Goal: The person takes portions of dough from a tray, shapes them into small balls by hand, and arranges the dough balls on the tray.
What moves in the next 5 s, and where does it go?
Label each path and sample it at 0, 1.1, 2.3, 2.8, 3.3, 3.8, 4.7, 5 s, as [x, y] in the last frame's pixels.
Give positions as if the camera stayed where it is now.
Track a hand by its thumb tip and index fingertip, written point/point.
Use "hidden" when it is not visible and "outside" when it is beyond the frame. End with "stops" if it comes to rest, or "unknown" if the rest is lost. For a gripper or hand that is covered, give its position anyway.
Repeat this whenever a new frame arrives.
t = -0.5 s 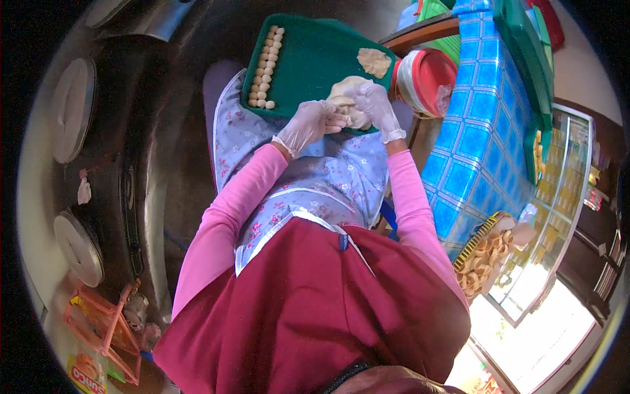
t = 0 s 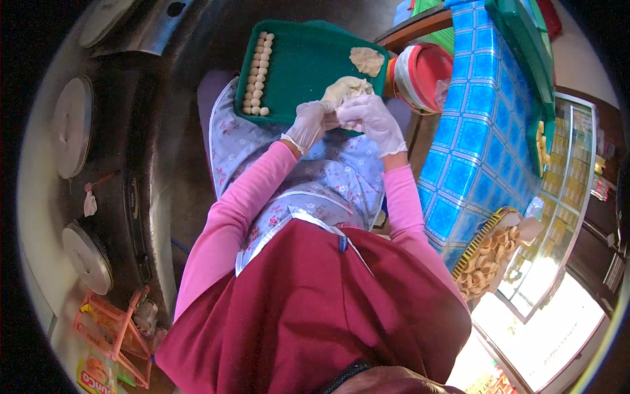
large lump of dough: [348, 94] [348, 94] [348, 94] [354, 101] [360, 108] [353, 103] stops
small portion of dough: hidden hidden [335, 85] [324, 95] [323, 96] [314, 82] [349, 94] [345, 96]
left hand: [330, 99]/[337, 101] [283, 93]/[291, 92] [330, 78]/[333, 78] [325, 84]/[325, 81] [331, 89]/[331, 85] [313, 75]/[312, 73] [346, 90]/[347, 86] [343, 92]/[346, 87]
right hand: [346, 111]/[347, 116] [314, 85]/[316, 86] [345, 83]/[343, 83] [346, 115]/[348, 114] [373, 123]/[373, 119] [371, 81]/[370, 77] [361, 97]/[360, 90] [352, 93]/[348, 91]

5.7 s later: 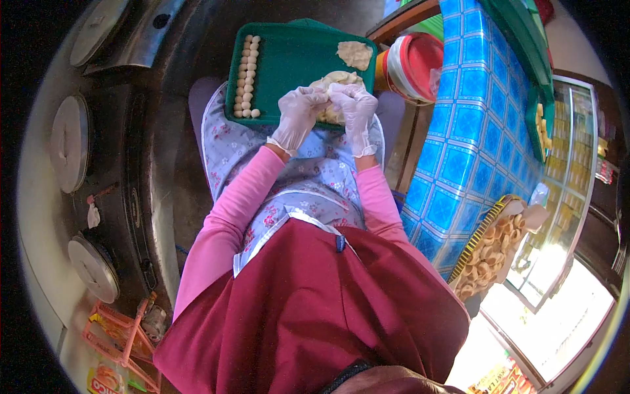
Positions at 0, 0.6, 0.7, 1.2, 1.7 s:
small portion of dough: [326, 94] [319, 97] [316, 101] [271, 100] hidden
left hand: [322, 89]/[322, 85] [318, 92]/[323, 90] [314, 93]/[318, 91] [265, 98]/[260, 87] [209, 91]/[211, 85]
right hand: [333, 92]/[331, 91] [324, 94]/[322, 87] [319, 96]/[318, 86] [272, 85]/[268, 86] [262, 96]/[262, 98]

